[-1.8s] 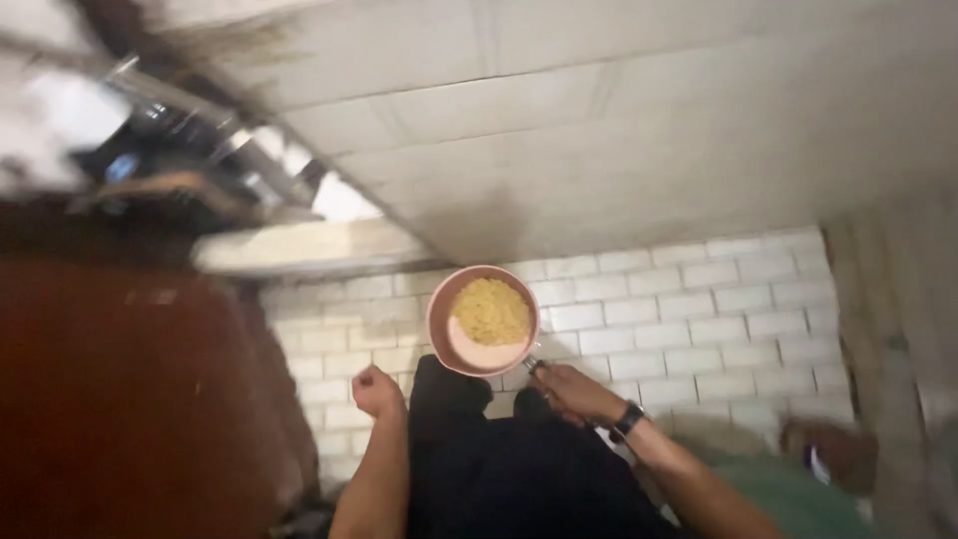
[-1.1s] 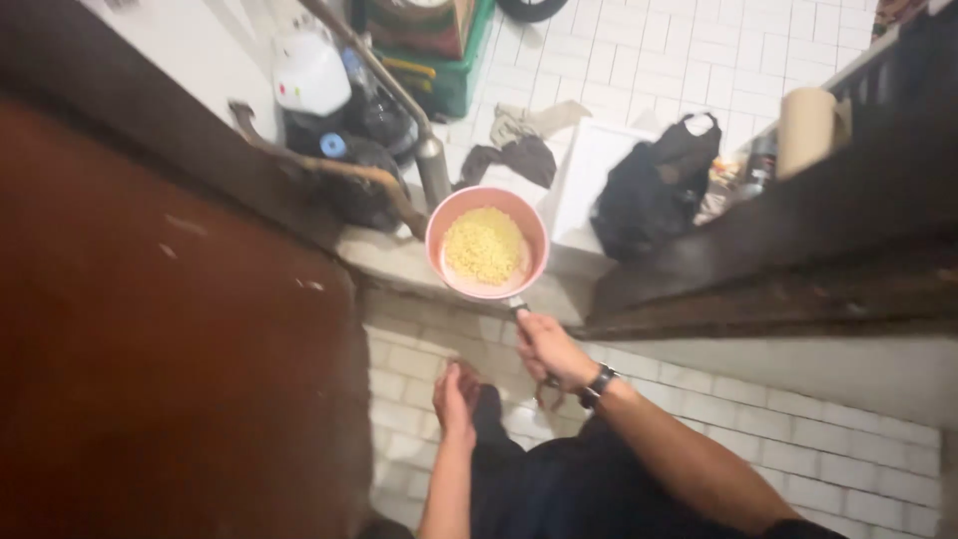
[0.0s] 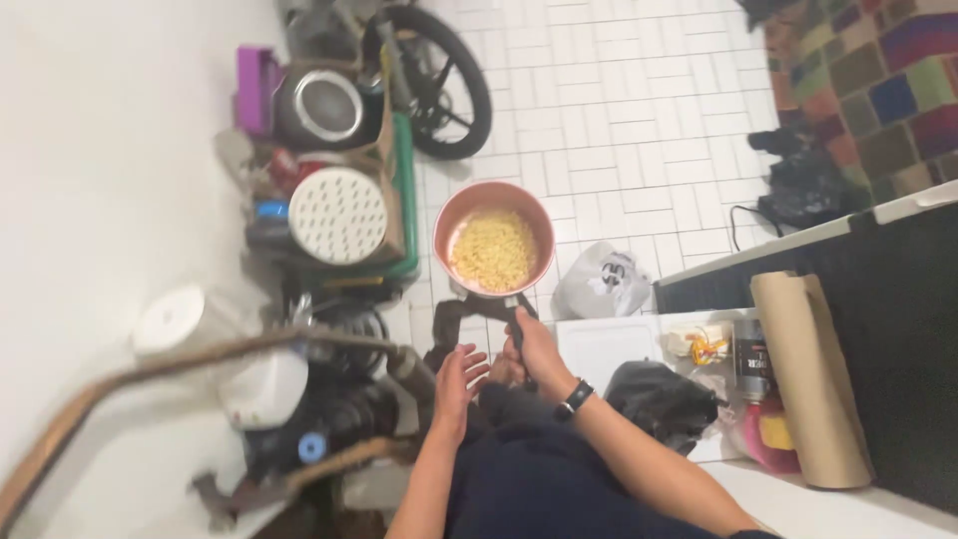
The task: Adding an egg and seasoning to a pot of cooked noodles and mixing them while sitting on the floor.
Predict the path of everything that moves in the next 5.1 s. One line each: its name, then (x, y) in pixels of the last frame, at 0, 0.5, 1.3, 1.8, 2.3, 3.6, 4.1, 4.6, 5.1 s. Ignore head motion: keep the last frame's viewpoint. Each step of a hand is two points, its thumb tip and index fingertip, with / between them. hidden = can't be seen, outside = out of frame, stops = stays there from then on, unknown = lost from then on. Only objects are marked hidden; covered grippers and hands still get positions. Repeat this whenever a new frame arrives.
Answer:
pink saucepan with noodles: (494, 240) (542, 96) outside outside outside outside outside outside outside
left hand: (458, 349)/(474, 347) (503, 164)/(519, 189) (533, 25)/(551, 47) outside outside outside outside outside outside
right hand: (525, 307)/(509, 333) (544, 166)/(526, 182) (562, 40)/(532, 60) outside/(583, 16) outside outside outside outside outside

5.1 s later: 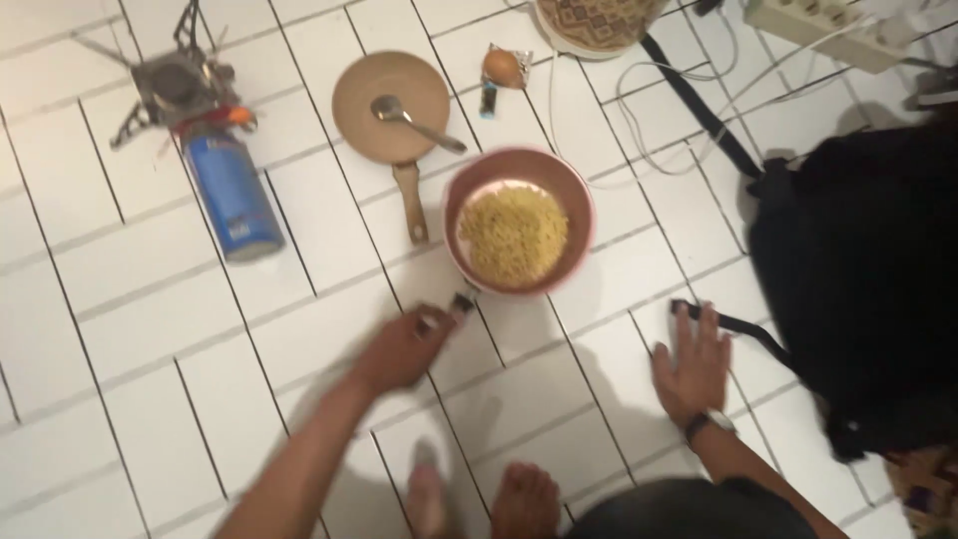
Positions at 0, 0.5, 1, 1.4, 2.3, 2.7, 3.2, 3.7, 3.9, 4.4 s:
metal spoon: (415, 124) (415, 124) (415, 124) (415, 124) (422, 118) outside (598, 27) (614, 10) (634, 71) (557, 211)
brown egg: (503, 67) (503, 67) (503, 67) (503, 67) (503, 67) (503, 67) (514, 71) (514, 46) (512, 127) (511, 211)
left hand: (455, 316)/(448, 325) (247, 321)/(248, 324) (328, 266)/(339, 262) (332, 235)/(337, 243) (435, 308)/(419, 313) (413, 191)/(401, 189) (501, 84)/(497, 67) (528, 65)/(498, 36) (517, 147)/(495, 123) (519, 217)/(503, 191)
right hand: (658, 346)/(686, 303) (740, 265)/(789, 209) (654, 133)/(635, 102) (557, 87)/(570, 67) (463, 155)/(489, 144) (604, 69)/(586, 58) (607, 110)/(597, 102) (614, 70)/(595, 95) (634, 123)/(616, 145) (581, 240)/(580, 247)

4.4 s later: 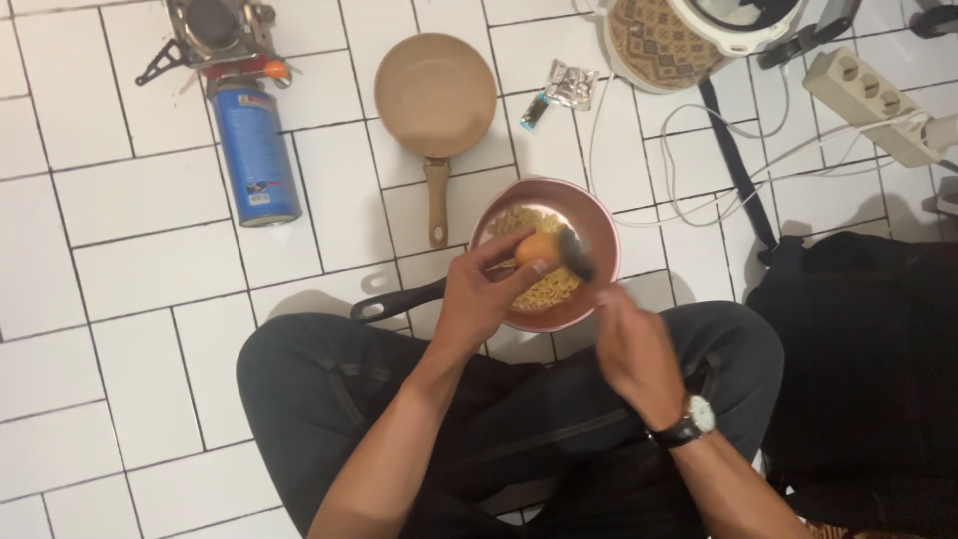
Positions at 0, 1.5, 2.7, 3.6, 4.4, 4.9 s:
metal spoon: (585, 271) (585, 192) (586, 192) (580, 195) (588, 189) (604, 178)
left hand: (545, 264)/(534, 228) (552, 285)/(541, 240) (547, 281)/(542, 229) (540, 289)/(554, 242) (532, 284)/(547, 236) (522, 278)/(531, 230)
right hand: (599, 298)/(595, 299) (560, 264)/(595, 249) (564, 260)/(595, 248) (561, 262)/(592, 253) (567, 257)/(603, 244) (574, 246)/(612, 236)

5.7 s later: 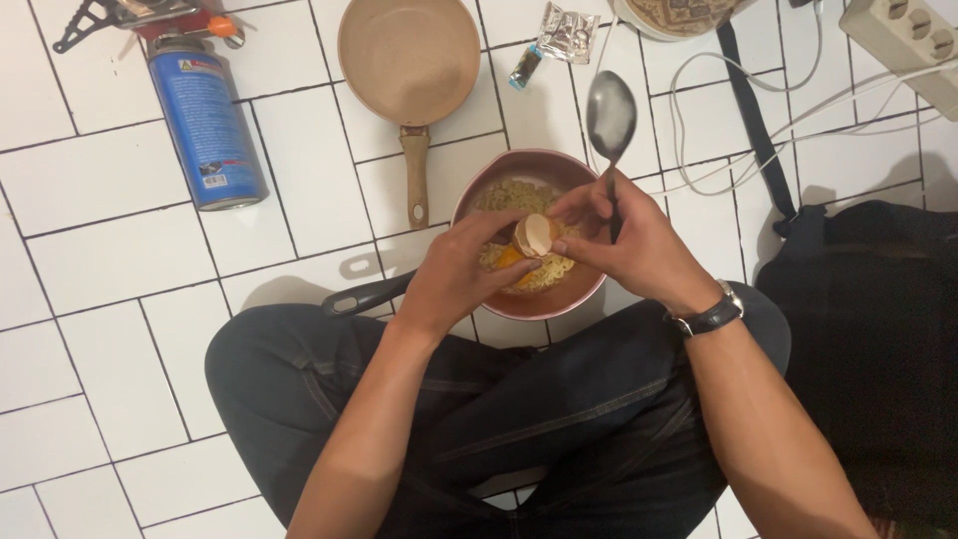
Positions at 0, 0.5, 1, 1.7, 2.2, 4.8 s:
metal spoon: (612, 154) (627, 126) (460, 82) (431, 88) stops
brown egg: (536, 234) (524, 231) (499, 224) (482, 208) (487, 228) hidden
left hand: (535, 265)/(526, 211) (526, 261)/(515, 204) (502, 253)/(484, 198) (498, 242)/(468, 185) (507, 261)/(466, 202) unknown
right hand: (557, 243)/(605, 219) (627, 150)/(621, 181) (505, 36)/(515, 114) (521, 114)/(536, 105) (550, 229)/(566, 204) outside

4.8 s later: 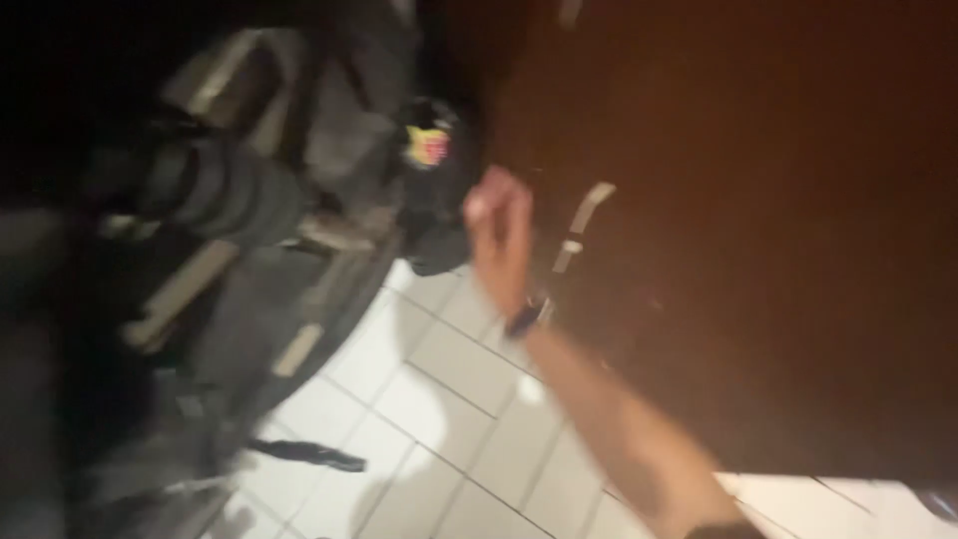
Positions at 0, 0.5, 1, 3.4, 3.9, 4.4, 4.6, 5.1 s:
right hand: (472, 220)/(488, 186) outside outside unknown

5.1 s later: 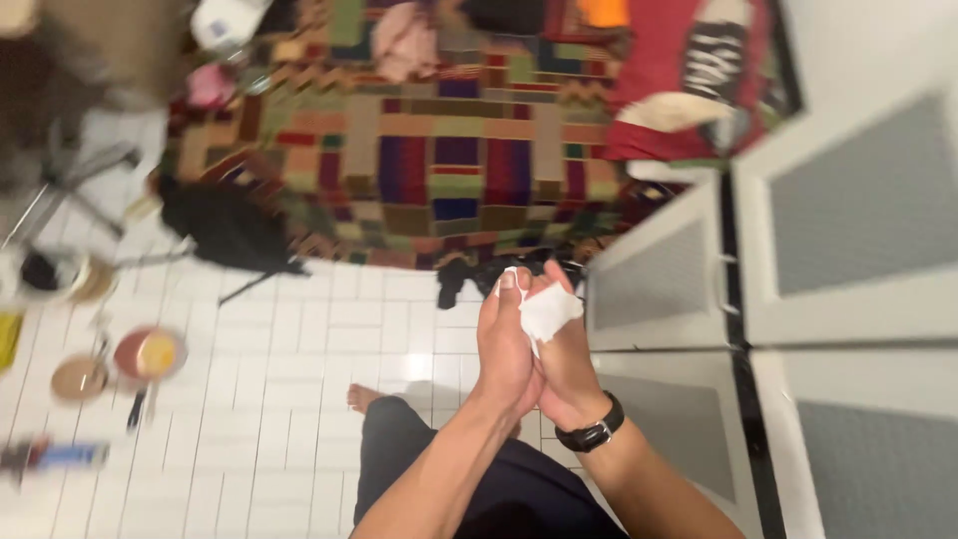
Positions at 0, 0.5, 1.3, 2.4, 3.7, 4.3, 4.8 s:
pink saucepan with noodles: (150, 355) (150, 355) (150, 355) (150, 355) (150, 355) (159, 347) (172, 343)
white tissue: (545, 310) (197, 351) (14, 336) (116, 325) hidden (219, 282) hidden
left hand: (503, 277)/(529, 287) (197, 353)/(216, 333) (12, 345)/(29, 339) (105, 331)/(115, 329) (91, 387)/(89, 387) (157, 395)/(160, 409) (159, 390)/(171, 400)
right hand: (527, 299)/(561, 257) (195, 380)/(167, 318) (13, 325)/(23, 324) (108, 326)/(109, 322) unknown

